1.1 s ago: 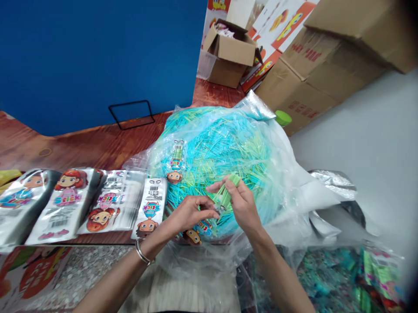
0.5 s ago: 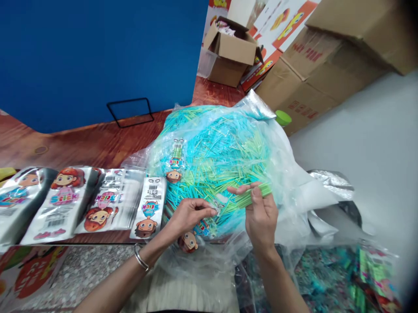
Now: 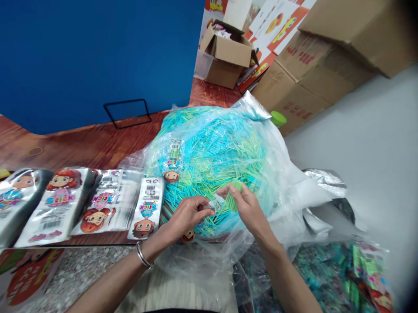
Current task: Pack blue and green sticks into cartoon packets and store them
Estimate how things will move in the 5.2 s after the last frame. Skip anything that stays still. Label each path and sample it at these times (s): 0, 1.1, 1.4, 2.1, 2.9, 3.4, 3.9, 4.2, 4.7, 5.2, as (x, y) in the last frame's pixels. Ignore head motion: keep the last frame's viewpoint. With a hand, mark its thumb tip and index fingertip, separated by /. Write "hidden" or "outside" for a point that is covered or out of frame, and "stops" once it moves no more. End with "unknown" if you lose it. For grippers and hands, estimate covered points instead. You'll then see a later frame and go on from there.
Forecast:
cartoon stick packet: (203, 219) (206, 220) (203, 216) (176, 196) (175, 160) stops
cartoon stick packet: (147, 209) (147, 209) (147, 209) (146, 208) (145, 207) (142, 205) (128, 196) (185, 211) (218, 221) (210, 187)
bunch of green sticks: (231, 197) (224, 200) (209, 208) (176, 185) hidden hidden hidden hidden hidden hidden
bunch of blue sticks: hidden hidden hidden hidden hidden hidden (227, 200) (225, 198) (231, 192) (240, 185)
left hand: (214, 212)/(208, 214) (213, 204)/(215, 211) (211, 203)/(217, 206) (163, 183)/(171, 178) (140, 189)/(140, 192) (130, 190)/(130, 185) (101, 187)/(107, 182) (173, 183)/(179, 187) (223, 205)/(231, 206) (212, 165)/(216, 171)
right hand: (231, 185)/(224, 190) (230, 201)/(228, 184) (225, 210)/(214, 198) (178, 189)/(178, 192) (220, 195)/(216, 190) (225, 208)/(219, 205) (231, 205)/(221, 198) (223, 202)/(217, 202) (223, 195)/(223, 198) (235, 186)/(229, 184)

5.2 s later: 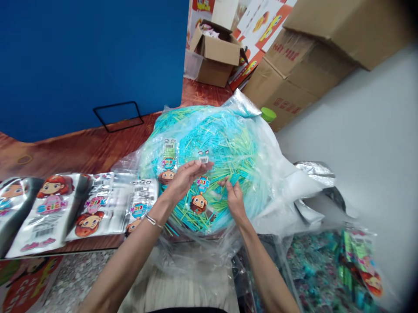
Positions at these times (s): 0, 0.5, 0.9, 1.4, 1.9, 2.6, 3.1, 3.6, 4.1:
cartoon stick packet: (202, 184) (212, 193) (189, 197) (186, 200) (189, 202) (200, 216) (197, 222) (198, 225) (198, 222)
bunch of blue sticks: (234, 182) (225, 189) (220, 191) (218, 197) (216, 200) (217, 202) (230, 188) (213, 185) (217, 189)
left hand: (204, 163)/(208, 168) (216, 174)/(218, 179) (185, 177)/(188, 181) (182, 182)/(186, 186) (184, 183)/(189, 187) (204, 194)/(207, 198) (211, 207)/(206, 200) (212, 208)/(206, 211) (209, 201)/(205, 203)
right hand: (228, 182)/(223, 181) (219, 190)/(216, 186) (216, 192)/(212, 194) (212, 200)/(209, 200) (214, 205)/(212, 205) (212, 205)/(209, 206) (225, 183)/(221, 185) (208, 180)/(208, 181) (214, 185)/(211, 186)

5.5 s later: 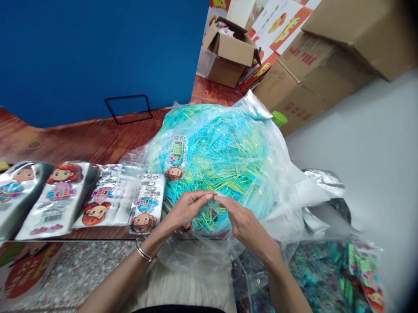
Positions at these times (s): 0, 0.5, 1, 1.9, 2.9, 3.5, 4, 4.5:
cartoon stick packet: (197, 214) (155, 202) (179, 156) (178, 161) stops
cartoon stick packet: (147, 203) (147, 203) (147, 203) (147, 203) (147, 203) (142, 201) (114, 199) (168, 211)
bunch of green sticks: hidden hidden hidden hidden (226, 194) (222, 205) (224, 203) (226, 200)
left hand: (212, 197)/(219, 195) (155, 176)/(158, 178) (178, 130)/(182, 129) (157, 192)/(141, 176) (151, 190)/(140, 184) (129, 190)/(130, 188) (77, 193)/(82, 192) (149, 194)/(153, 197)
right hand: (231, 213)/(213, 199) (223, 207)/(221, 200) (220, 206)/(218, 199) (224, 211)/(223, 204) (224, 197)/(219, 193) (217, 206)/(214, 204) (221, 204)/(216, 205) (220, 201)/(219, 199)

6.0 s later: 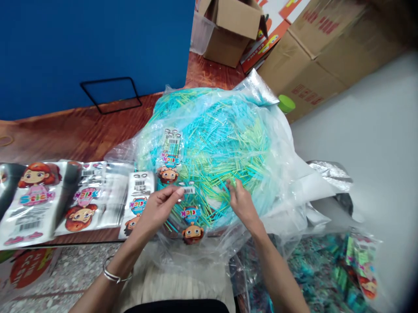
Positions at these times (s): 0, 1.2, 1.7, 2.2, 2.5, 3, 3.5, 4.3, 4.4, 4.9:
cartoon stick packet: (189, 213) (202, 210) (200, 207) (194, 190) (198, 195) (198, 202) (197, 205) (205, 203) (206, 207) (198, 204)
bunch of green sticks: (231, 183) (222, 202) (219, 208) (226, 205) (232, 200) (249, 189) (222, 178) (227, 187) (220, 193) (202, 198)
left hand: (185, 193)/(186, 198) (201, 190)/(205, 190) (208, 190)/(204, 198) (201, 190)/(196, 185) (203, 197)/(198, 190) (208, 204)/(205, 194) (210, 205)/(206, 197) (212, 189)/(220, 185) (212, 189)/(219, 185) (204, 185)/(214, 182)
right hand: (227, 186)/(228, 187) (215, 205)/(209, 199) (213, 210)/(208, 205) (219, 205)/(213, 200) (225, 201)/(219, 195) (244, 182)/(238, 180) (219, 172)/(213, 171) (234, 195)/(235, 171) (231, 200)/(229, 180) (218, 195)/(212, 182)

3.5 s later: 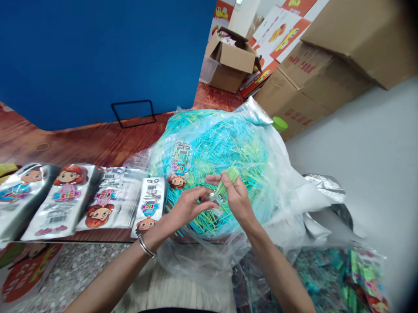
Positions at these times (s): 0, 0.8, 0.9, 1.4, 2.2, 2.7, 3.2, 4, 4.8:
cartoon stick packet: (205, 207) (212, 204) (214, 206) (207, 203) (181, 163) stops
cartoon stick packet: (149, 208) (149, 208) (149, 208) (149, 208) (149, 208) (146, 202) (128, 196) (176, 211) (176, 213)
bunch of green sticks: (227, 182) (232, 189) (226, 193) (210, 198) hidden hidden hidden hidden hidden
left hand: (217, 207)/(213, 200) (219, 191)/(225, 189) (218, 191)/(224, 189) (212, 187)/(220, 185) (153, 187)/(142, 189) (139, 184)/(139, 178) (113, 180)/(114, 172) (174, 198)/(177, 197) (172, 194)/(174, 192)
right hand: (225, 176)/(219, 176) (238, 196)/(238, 176) (235, 201)/(233, 182) (224, 195)/(219, 185) (188, 153)/(199, 144) (229, 206)/(228, 202) (227, 209)/(228, 206) (231, 203)/(226, 204) (232, 211)/(224, 210)

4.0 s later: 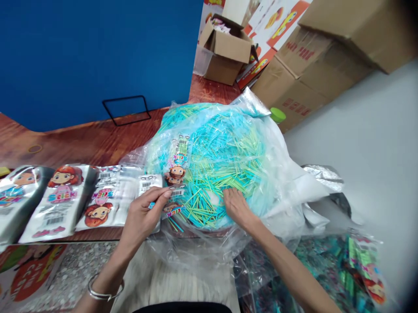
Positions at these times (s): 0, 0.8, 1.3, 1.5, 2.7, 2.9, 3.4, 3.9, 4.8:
cartoon stick packet: (172, 207) (174, 209) (174, 209) (175, 210) (188, 200) (191, 200) (189, 202) (190, 203) (195, 205)
bunch of green sticks: hidden hidden hidden hidden (232, 187) (230, 187) (232, 190) (227, 192) (228, 194)
left hand: (170, 195)/(173, 193) (168, 190)/(170, 188) (168, 191)/(170, 188) (170, 192)/(172, 189) (177, 179)/(178, 176) (182, 177)/(182, 175) (182, 181)/(182, 179) (184, 182)/(184, 180) (188, 184)/(188, 182)
right hand: (229, 197)/(225, 198) (231, 204)/(222, 204) (221, 215)/(219, 207) (226, 208)/(221, 207) (227, 186)/(223, 188) (226, 187)/(223, 187) (230, 184)/(225, 190) (221, 193)/(219, 189) (224, 197)/(223, 197)

